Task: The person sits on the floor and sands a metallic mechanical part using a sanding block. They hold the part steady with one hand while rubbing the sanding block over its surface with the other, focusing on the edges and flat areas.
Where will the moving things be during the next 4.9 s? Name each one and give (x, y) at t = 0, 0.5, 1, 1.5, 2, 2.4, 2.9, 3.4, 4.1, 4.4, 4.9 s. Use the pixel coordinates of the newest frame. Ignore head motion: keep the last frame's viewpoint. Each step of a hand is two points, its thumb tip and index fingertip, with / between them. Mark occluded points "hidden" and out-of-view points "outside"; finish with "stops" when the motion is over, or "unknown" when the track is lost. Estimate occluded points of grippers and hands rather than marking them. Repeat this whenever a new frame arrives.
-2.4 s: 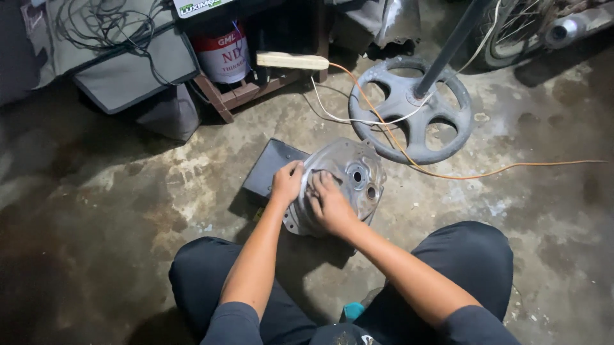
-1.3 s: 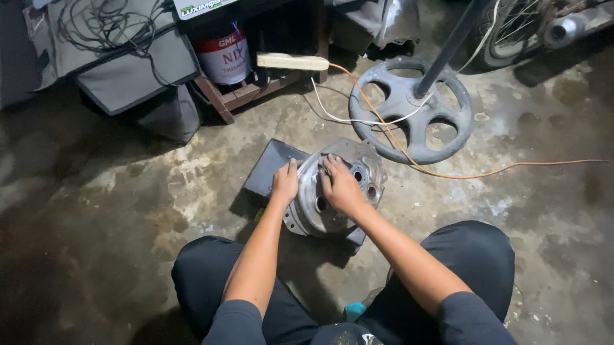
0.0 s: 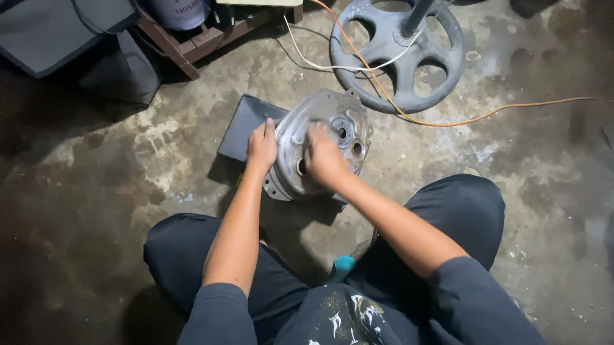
dark gray sandpaper piece: (319, 130) (327, 128) (313, 145) (309, 143) (318, 134) (307, 144) (311, 144) (315, 136) (308, 136) (317, 142) (314, 140)
right hand: (309, 151)/(310, 126) (317, 150)/(317, 123) (306, 166)/(303, 140) (301, 165)/(300, 139) (304, 149)/(309, 131) (297, 163)/(297, 142) (297, 164)/(300, 143) (302, 154)/(308, 134) (294, 156)/(296, 134) (302, 158)/(307, 139) (299, 158)/(299, 139)

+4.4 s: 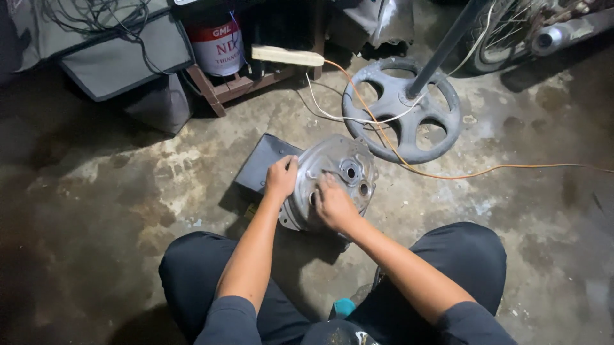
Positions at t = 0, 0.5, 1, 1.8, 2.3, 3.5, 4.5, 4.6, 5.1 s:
dark gray sandpaper piece: (330, 179) (328, 177) (331, 182) (334, 171) (333, 174) (346, 167) (340, 170) stops
right hand: (315, 193)/(320, 176) (314, 192)/(314, 174) (314, 196)/(320, 177) (318, 184)/(323, 167) (321, 190)/(325, 170) (336, 180)/(333, 161) (329, 185)/(329, 177) (330, 185)/(331, 176) (327, 183)/(328, 172)

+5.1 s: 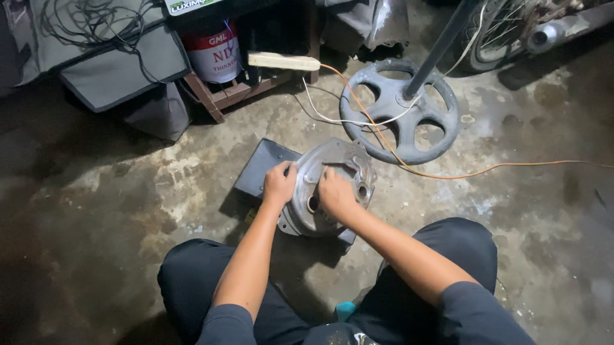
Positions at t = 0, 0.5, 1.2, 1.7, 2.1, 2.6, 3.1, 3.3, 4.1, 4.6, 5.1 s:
right hand: (326, 185)/(327, 173) (324, 192)/(322, 174) (329, 185)/(330, 171) (324, 191)/(325, 176) (328, 181)/(328, 166) (333, 183)/(330, 167) (332, 187)/(326, 172) (328, 193)/(321, 175) (329, 197)/(322, 173) (329, 198)/(322, 174) (331, 191)/(327, 169)

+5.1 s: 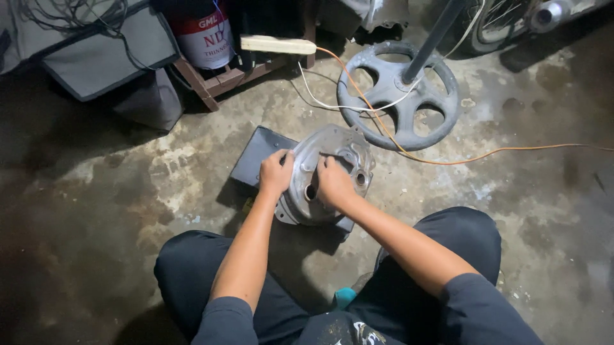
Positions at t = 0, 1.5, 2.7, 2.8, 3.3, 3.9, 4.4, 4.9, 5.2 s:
dark gray sandpaper piece: (335, 162) (330, 170) (326, 172) (331, 162) (330, 171) (330, 171) (332, 167) (338, 159) (339, 161)
right hand: (328, 180)/(323, 157) (322, 188)/(316, 164) (319, 191)/(312, 167) (325, 179)/(320, 157) (323, 188)/(317, 165) (322, 186)/(317, 165) (322, 180)/(318, 161) (330, 174)/(326, 154) (330, 179)/(327, 157)

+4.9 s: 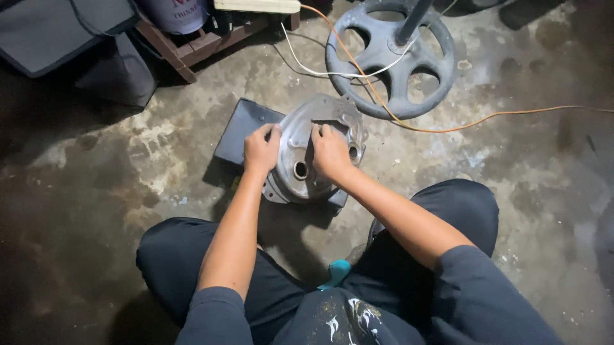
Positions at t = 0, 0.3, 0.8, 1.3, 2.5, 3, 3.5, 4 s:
dark gray sandpaper piece: (329, 129) (330, 132) (332, 154) (327, 133) (320, 133) (325, 127) (322, 154) (324, 131)
right hand: (321, 146)/(316, 124) (321, 151)/(317, 128) (335, 135)/(331, 123) (317, 148)/(309, 133) (312, 151)/(304, 137) (314, 140)/(308, 128) (320, 148)/(313, 126) (312, 154)/(305, 148)

